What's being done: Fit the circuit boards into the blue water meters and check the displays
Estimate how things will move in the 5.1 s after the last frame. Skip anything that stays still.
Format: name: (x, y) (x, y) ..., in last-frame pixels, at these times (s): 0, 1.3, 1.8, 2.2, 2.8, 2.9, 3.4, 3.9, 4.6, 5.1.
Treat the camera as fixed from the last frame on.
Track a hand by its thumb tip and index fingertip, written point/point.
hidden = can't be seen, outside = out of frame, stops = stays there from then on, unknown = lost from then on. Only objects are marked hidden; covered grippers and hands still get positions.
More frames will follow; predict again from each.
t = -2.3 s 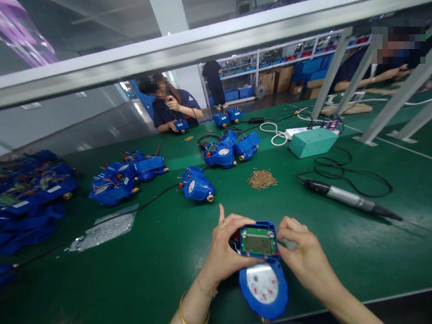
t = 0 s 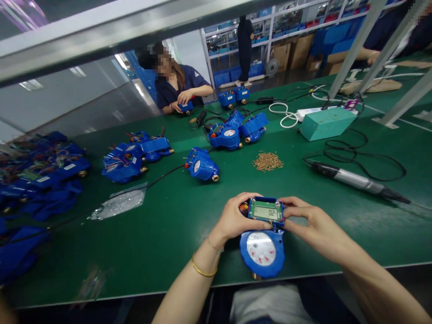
left hand: (274, 230)/(265, 199) (274, 227)/(263, 197) (274, 227)/(265, 197) (275, 227)/(265, 197) (275, 227)/(264, 197) (275, 227)/(265, 198) (276, 228)/(266, 198) (265, 218)/(268, 198) (269, 233)/(266, 199) (270, 231)/(266, 200)
right hand: (279, 221)/(277, 227) (276, 225)/(280, 223) (281, 212)/(279, 215) (283, 218)/(275, 214) (291, 219)/(283, 222) (291, 219)/(283, 222) (286, 224)/(281, 212) (286, 225)/(285, 211) (288, 233)/(293, 216) (281, 236)/(278, 235)

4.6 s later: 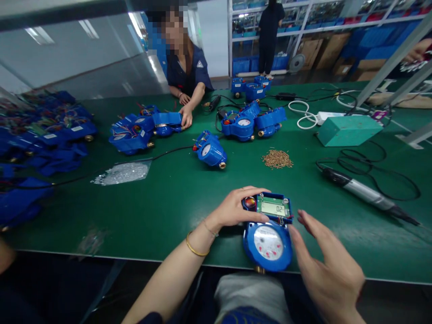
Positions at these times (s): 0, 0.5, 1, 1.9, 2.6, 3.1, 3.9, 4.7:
blue water meter with white dial: (267, 234) (266, 235) (266, 235) (265, 235) (268, 234) (267, 235) (267, 245) (268, 244)
green LCD circuit board in blue holder: (273, 207) (273, 208) (273, 209) (272, 208) (275, 208) (273, 208) (272, 218) (272, 217)
left hand: (272, 225)/(273, 193) (272, 224)/(273, 194) (272, 224)/(275, 195) (272, 224)/(274, 195) (275, 224)/(277, 195) (270, 219)/(276, 194) (268, 234)/(273, 203) (270, 234)/(273, 204)
right hand: (291, 228)/(300, 214) (283, 230)/(281, 228) (280, 218)/(286, 190) (285, 222)/(281, 219) (287, 221)/(285, 231) (282, 226)/(281, 229) (290, 239)/(281, 231) (305, 227)/(300, 209)

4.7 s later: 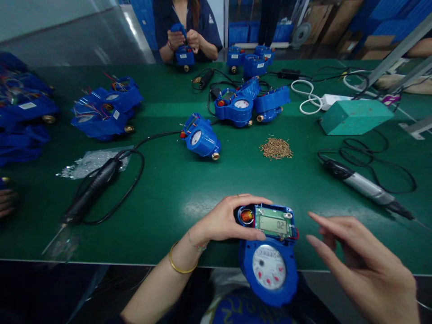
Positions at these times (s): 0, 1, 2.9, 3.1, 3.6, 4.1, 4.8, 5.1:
blue water meter with white dial: (268, 255) (268, 254) (267, 248) (268, 250) (271, 259) (270, 263) (270, 269) (271, 271)
green LCD circuit board in blue holder: (273, 223) (273, 222) (273, 221) (276, 226) (279, 215) (276, 207) (275, 212) (273, 215)
left hand: (271, 244)/(274, 206) (271, 243)/(273, 206) (269, 246)/(276, 203) (273, 252)/(280, 206) (267, 232)/(271, 188) (280, 230)/(272, 230) (287, 240)/(272, 238) (293, 259)/(270, 242)
right hand: (311, 236)/(307, 216) (295, 241)/(293, 239) (322, 277)/(291, 263) (318, 255)/(309, 245) (295, 228)/(290, 219) (291, 226)/(289, 213) (287, 234)/(285, 217) (285, 231)/(283, 215)

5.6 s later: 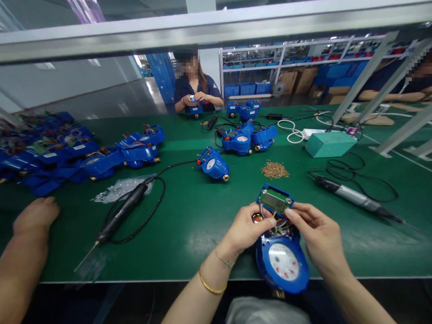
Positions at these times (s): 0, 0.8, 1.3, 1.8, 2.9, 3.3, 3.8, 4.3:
blue water meter with white dial: (281, 251) (315, 234) outside hidden outside outside outside outside
green LCD circuit board in blue holder: (274, 202) (309, 183) outside hidden outside outside outside outside
left hand: (278, 221)/(273, 223) (312, 199)/(305, 203) outside unknown
right hand: (284, 210)/(286, 205) (329, 218)/(324, 208) unknown

